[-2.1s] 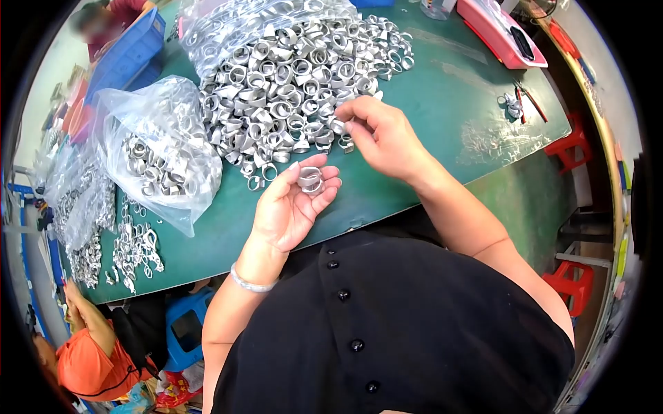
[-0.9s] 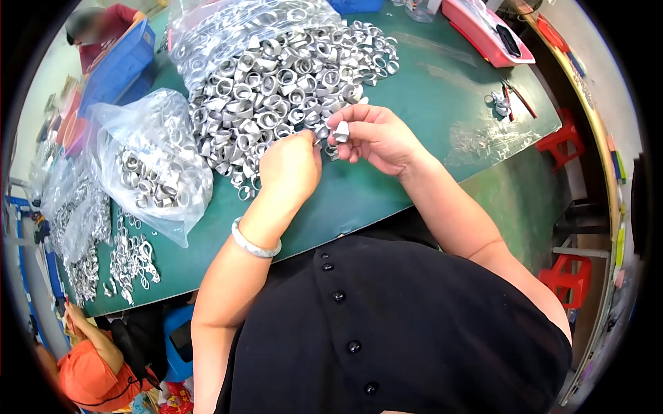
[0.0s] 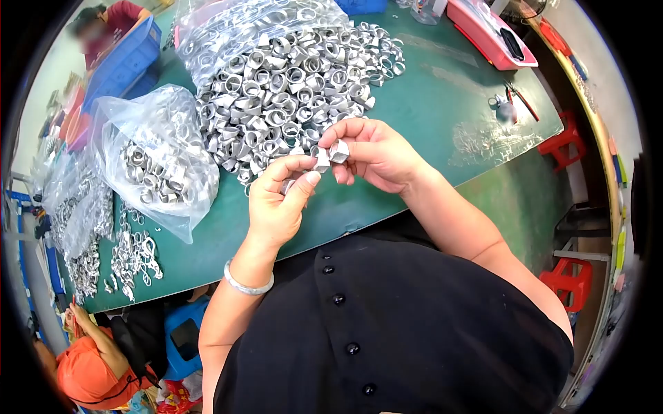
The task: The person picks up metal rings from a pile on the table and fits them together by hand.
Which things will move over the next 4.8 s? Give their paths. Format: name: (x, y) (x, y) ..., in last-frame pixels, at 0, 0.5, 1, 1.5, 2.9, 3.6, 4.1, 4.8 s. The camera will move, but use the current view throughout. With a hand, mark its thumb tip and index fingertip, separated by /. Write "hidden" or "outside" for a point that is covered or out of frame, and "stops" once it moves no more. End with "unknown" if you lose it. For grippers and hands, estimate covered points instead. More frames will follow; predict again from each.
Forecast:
bunch of silver metal rings: (290, 187) (281, 196) (286, 219) (284, 222) (286, 205) (291, 212) (290, 214) (281, 214)
silver metal ring: (339, 152) (320, 164) hidden hidden hidden hidden hidden hidden
silver metal ring: (321, 160) (305, 171) hidden hidden hidden hidden hidden hidden
left hand: (315, 176)/(313, 163) (299, 183)/(299, 169) (265, 186)/(285, 195) (274, 193)/(286, 199) (284, 175)/(290, 176) (269, 178)/(296, 182) (260, 181)/(295, 177) (260, 188)/(282, 179)
right hand: (337, 146)/(326, 144) (318, 161)/(305, 158) (320, 140)/(305, 131) (326, 133)/(314, 132) (308, 165)/(298, 167) (304, 170)/(294, 167) (302, 205)/(285, 192) (336, 143)/(324, 128)

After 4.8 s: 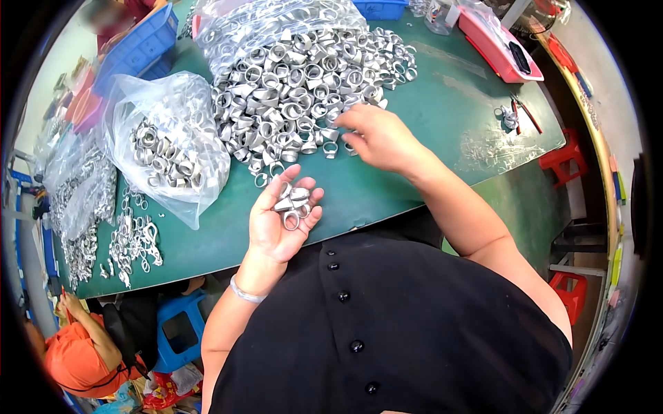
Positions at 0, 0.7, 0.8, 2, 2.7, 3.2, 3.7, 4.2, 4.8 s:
bunch of silver metal rings: (292, 204) (308, 206) (307, 203) (302, 204) (298, 201) (313, 200) stops
silver metal ring: hidden hidden hidden (353, 147) (352, 145) (322, 167) stops
left hand: (273, 177)/(296, 170) (306, 175)/(314, 175) (307, 175)/(310, 173) (285, 172)/(309, 178) (285, 178)/(302, 169) (308, 173)/(317, 172) (306, 176)/(314, 173) stops
right hand: (350, 139)/(339, 124) (331, 175)/(329, 166) (330, 179)/(326, 170) (323, 197)/(307, 183) (354, 159)/(354, 147) (326, 179)/(320, 171) (335, 167)/(326, 169) (334, 158)/(330, 172) (335, 155)/(333, 173)

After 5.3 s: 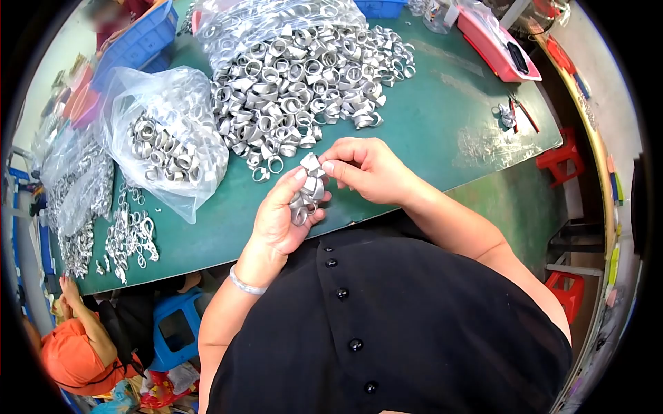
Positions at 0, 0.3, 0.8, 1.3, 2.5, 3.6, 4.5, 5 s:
bunch of silver metal rings: (307, 194) (307, 200) (300, 193) (293, 190) hidden hidden hidden hidden
silver metal ring: hidden hidden hidden hidden hidden (336, 145) (331, 159) hidden
left hand: (298, 169)/(315, 168) (298, 173)/(316, 170) (289, 174)/(303, 167) (278, 170)/(293, 162) (136, 110)/(134, 107) (311, 161)/(308, 149) (320, 181)/(305, 141) (290, 171)/(294, 169)
right hand: (326, 167)/(319, 168) (318, 183)/(311, 177) (313, 160)/(308, 152) (354, 200)/(345, 189) (315, 145)/(311, 131) (341, 145)/(335, 139) (338, 160)/(328, 146) (311, 146)/(310, 133)

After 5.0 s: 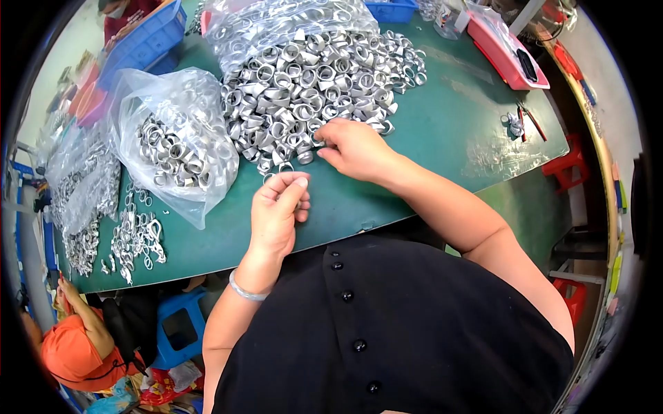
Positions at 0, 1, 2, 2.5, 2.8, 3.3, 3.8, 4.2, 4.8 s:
silver metal ring: hidden (331, 169) (316, 178) hidden hidden hidden hidden hidden hidden
small bunch of silver metal rings: hidden (310, 176) (298, 199) (216, 186) hidden hidden hidden hidden hidden
left hand: (302, 180)/(306, 177) (298, 168)/(304, 167) (290, 184)/(307, 171) (207, 169)/(208, 152) (157, 109)/(140, 97) (313, 171)/(311, 150) (315, 183)/(314, 179) (320, 182)/(313, 171) (323, 176)/(309, 167)
right hand: (323, 154)/(321, 141) (336, 175)/(330, 165) (324, 189)/(318, 182) (323, 159)/(318, 146) (309, 151)/(299, 137) (327, 158)/(323, 154) (340, 154)/(333, 132) (338, 162)/(332, 139) (340, 171)/(333, 137)

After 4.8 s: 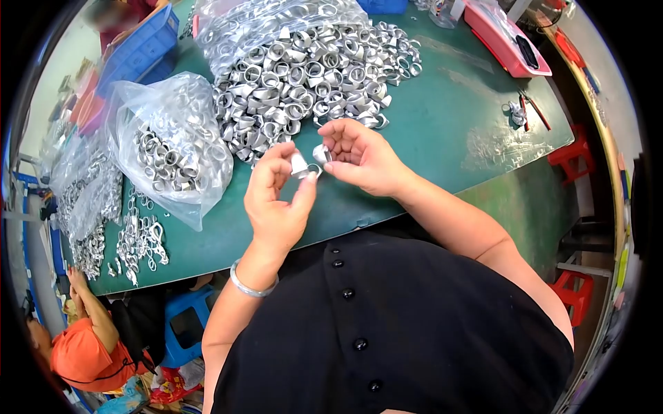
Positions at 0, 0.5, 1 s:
silver metal ring: (322, 154) (324, 166) (330, 167)
silver metal ring: (298, 165) (305, 180) (296, 190)
left hand: (312, 175)/(296, 166) (315, 192)/(296, 163) (297, 193)/(299, 183)
right hand: (329, 169)/(321, 135) (334, 183)/(322, 155) (330, 189)/(316, 158)

